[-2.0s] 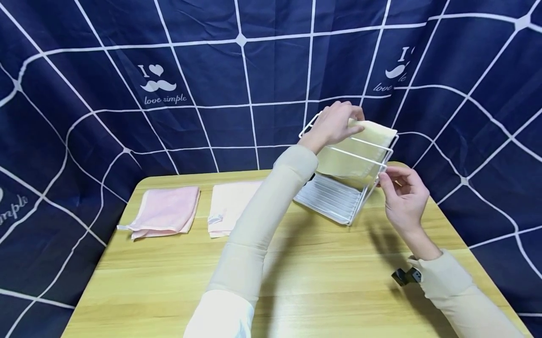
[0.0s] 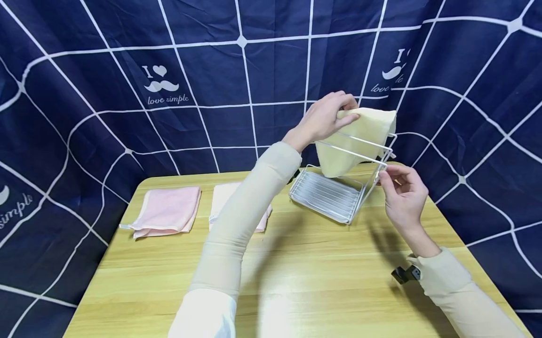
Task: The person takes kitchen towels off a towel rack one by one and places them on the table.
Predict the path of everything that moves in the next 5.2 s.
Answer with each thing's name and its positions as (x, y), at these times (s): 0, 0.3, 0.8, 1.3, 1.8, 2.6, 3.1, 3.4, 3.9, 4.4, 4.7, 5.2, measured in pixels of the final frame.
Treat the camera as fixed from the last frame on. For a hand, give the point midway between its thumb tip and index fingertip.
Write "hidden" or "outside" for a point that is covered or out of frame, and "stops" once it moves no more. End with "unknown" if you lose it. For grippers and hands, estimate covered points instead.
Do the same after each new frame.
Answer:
pale yellow kitchen towel: (354, 140) (355, 134) (356, 128) (355, 120) (352, 115) (334, 117) (317, 125) (295, 140) (265, 174) (243, 195) (231, 204) (208, 219)
left hand: (366, 113) (364, 107) (361, 105) (351, 99) (346, 95) (319, 95) (301, 101) (291, 110) (272, 148) (249, 169) (234, 180) (204, 199)

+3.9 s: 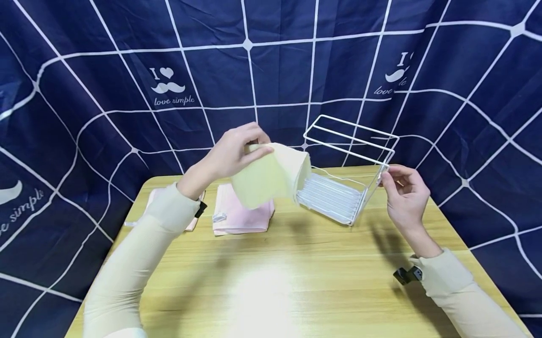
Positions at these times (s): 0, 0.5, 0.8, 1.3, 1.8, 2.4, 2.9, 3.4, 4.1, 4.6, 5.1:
pale yellow kitchen towel: (270, 175) (249, 194) (237, 204) (214, 218) (186, 237) (158, 257) (131, 281) (133, 294) (148, 282) (154, 278) (155, 280)
left hand: (277, 149) (255, 169) (240, 180) (210, 198) (178, 219) (147, 242) (118, 269) (124, 278) (155, 251) (168, 248) (173, 250)

